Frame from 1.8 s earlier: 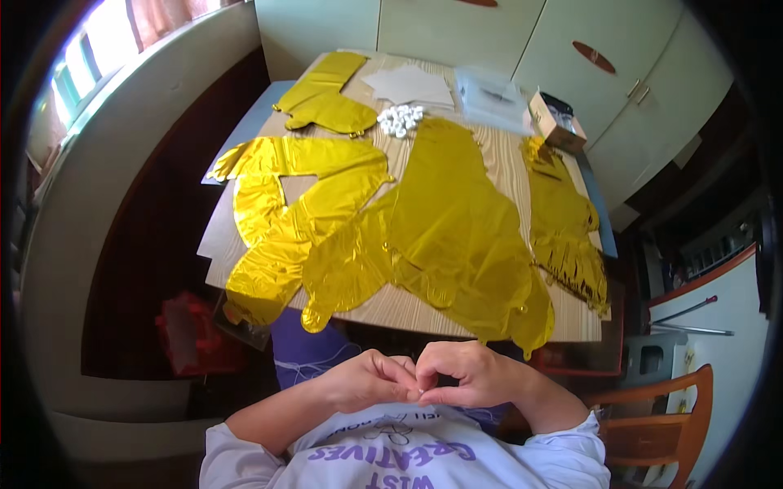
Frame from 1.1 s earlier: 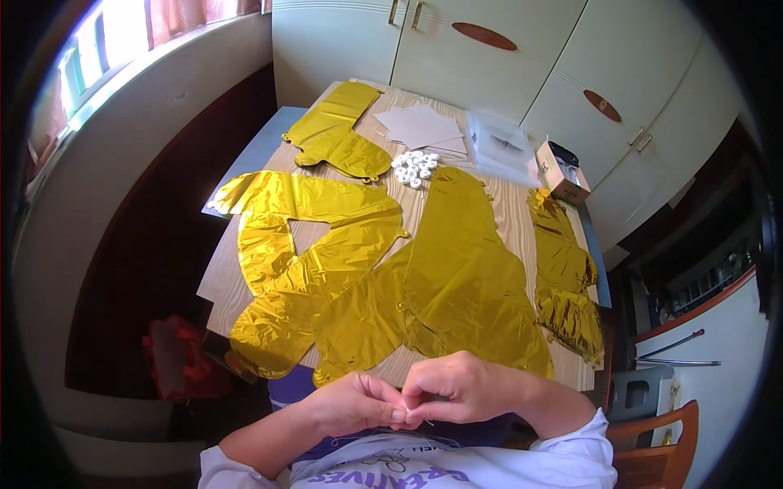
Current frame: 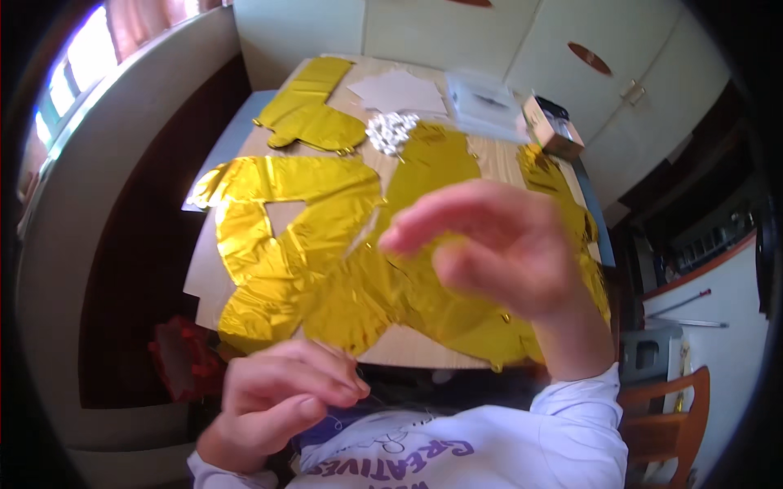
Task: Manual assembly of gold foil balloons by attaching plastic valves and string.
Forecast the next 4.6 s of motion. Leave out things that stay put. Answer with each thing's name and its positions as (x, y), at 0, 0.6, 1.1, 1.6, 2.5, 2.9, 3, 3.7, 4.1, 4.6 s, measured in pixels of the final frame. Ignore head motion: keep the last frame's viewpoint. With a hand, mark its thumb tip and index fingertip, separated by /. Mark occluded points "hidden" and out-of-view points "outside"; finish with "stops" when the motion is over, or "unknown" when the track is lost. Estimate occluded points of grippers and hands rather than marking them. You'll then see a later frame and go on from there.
white string: hidden (351, 409) (351, 409) (351, 409) (351, 409) (351, 409) (351, 409) (371, 404) (378, 404) (399, 417)

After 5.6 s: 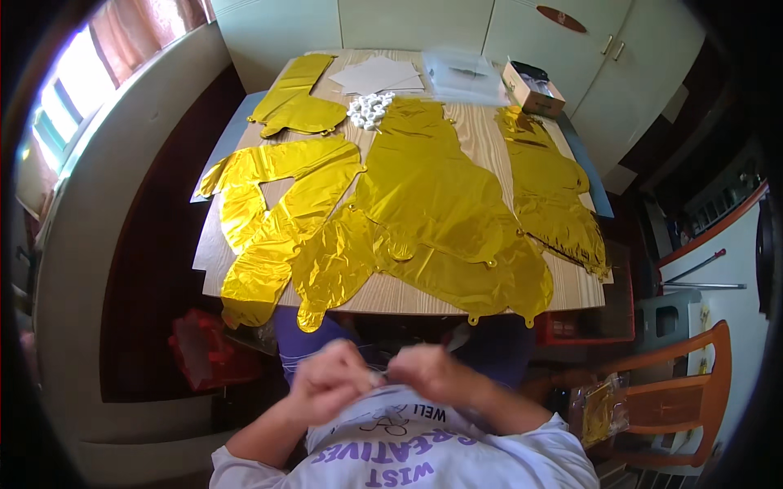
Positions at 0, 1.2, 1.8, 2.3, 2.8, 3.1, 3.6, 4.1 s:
white string: (377, 380) (398, 381) (397, 380) (380, 347) (378, 369) (376, 363) (390, 382) (348, 337)
left hand: (373, 385)/(379, 379) (379, 381)/(387, 377) (381, 381)/(389, 374) (376, 366)/(381, 358) (378, 391)/(384, 383) (372, 371)/(378, 364) (379, 387)/(384, 383) (357, 351)/(365, 341)
right hand: (395, 383)/(395, 380) (395, 362)/(400, 362) (395, 364)/(398, 364) (397, 380)/(403, 382) (391, 381)/(397, 379) (386, 382)/(394, 381) (387, 361)/(394, 362) (380, 387)/(384, 386)

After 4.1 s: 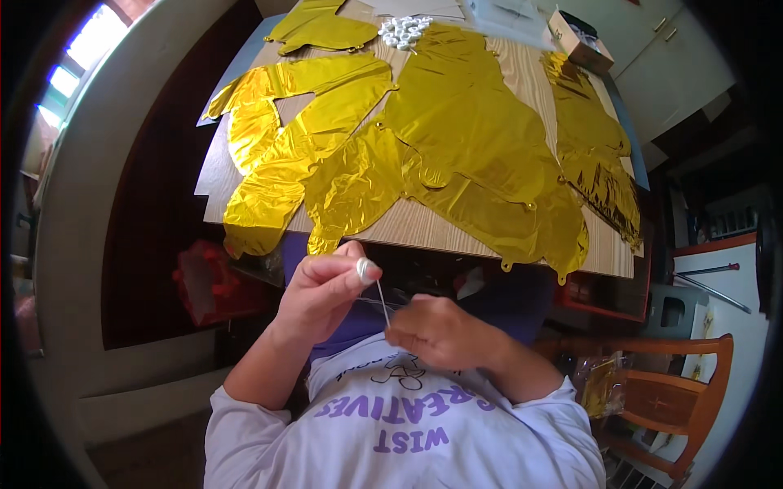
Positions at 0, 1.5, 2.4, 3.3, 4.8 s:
white string: (366, 271) (394, 278) (399, 286) (406, 299) (393, 56)
left hand: (375, 289)/(386, 278) (393, 297)/(401, 288) (396, 294)/(408, 292) (400, 305)/(405, 309) (302, 246)/(310, 220)
right hand: (396, 333)/(401, 332) (400, 327)/(406, 327) (402, 302)/(407, 303) (420, 298)/(419, 307) (403, 56)/(409, 56)

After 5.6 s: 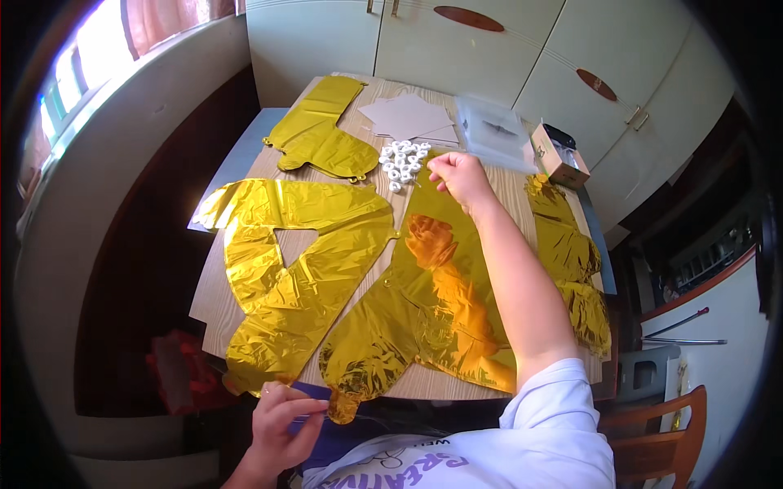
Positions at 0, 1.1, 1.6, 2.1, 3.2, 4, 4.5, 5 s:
left hand: (323, 417)/(325, 405) (409, 375)/(413, 357) (413, 381)/(417, 359) unknown
right hand: (430, 163)/(430, 169) (452, 166)/(455, 160) (425, 158)/(433, 147) (419, 151)/(430, 144) (404, 148)/(406, 145) (391, 153)/(408, 148) (390, 160)/(407, 155) (398, 159)/(415, 153)

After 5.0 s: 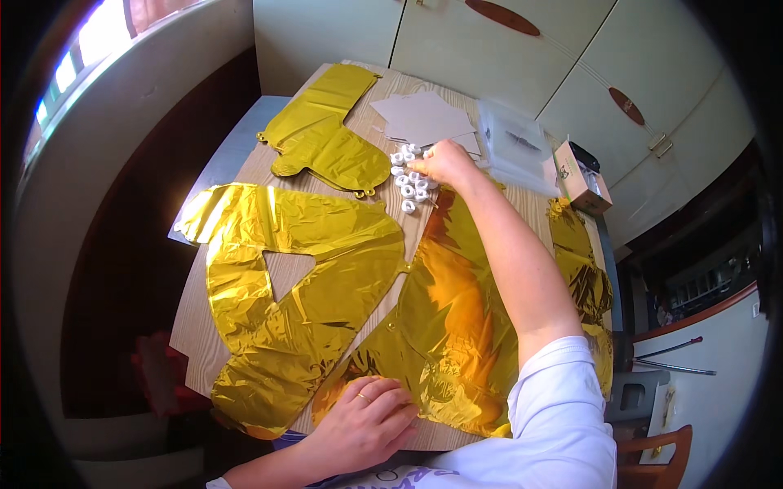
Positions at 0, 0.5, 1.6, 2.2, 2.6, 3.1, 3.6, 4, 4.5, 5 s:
right hand: (410, 168)/(429, 161) (413, 169)/(431, 164) (418, 170)/(427, 169) (405, 172)/(399, 167) (407, 170)/(414, 167) (398, 177)/(414, 169) (422, 192)/(431, 180) (413, 192)/(424, 182) (423, 210)/(429, 205) (472, 382)/(470, 370)

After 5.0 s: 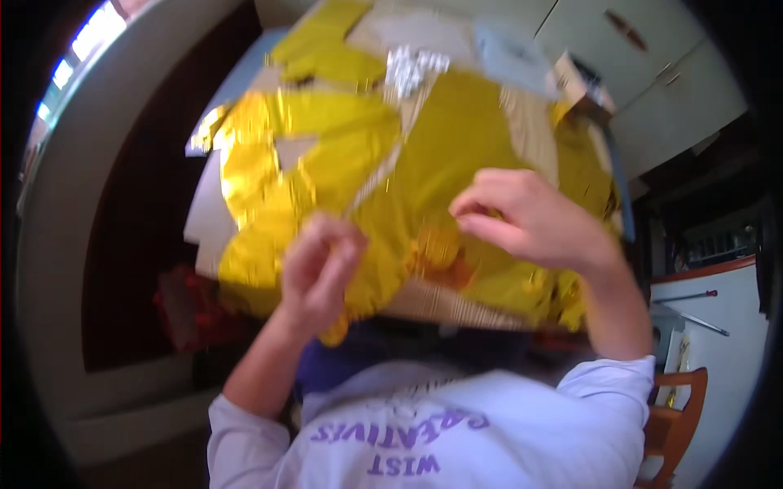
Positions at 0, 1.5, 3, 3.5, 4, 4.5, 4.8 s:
white string: hidden (405, 349) (403, 373) (421, 374) (407, 353) (420, 387) (419, 390)
left hand: (352, 251)/(358, 248) (385, 350)/(386, 342) (394, 387)/(394, 385) (402, 385)/(414, 382) (404, 374)/(410, 371) (411, 394)/(417, 390) (410, 394)/(415, 390)
right hand: (471, 229)/(469, 221) (422, 349)/(421, 347) (414, 377)/(411, 373) (427, 369)/(428, 365) (416, 389)/(416, 388) (424, 374)/(424, 376) (428, 370)/(428, 371)

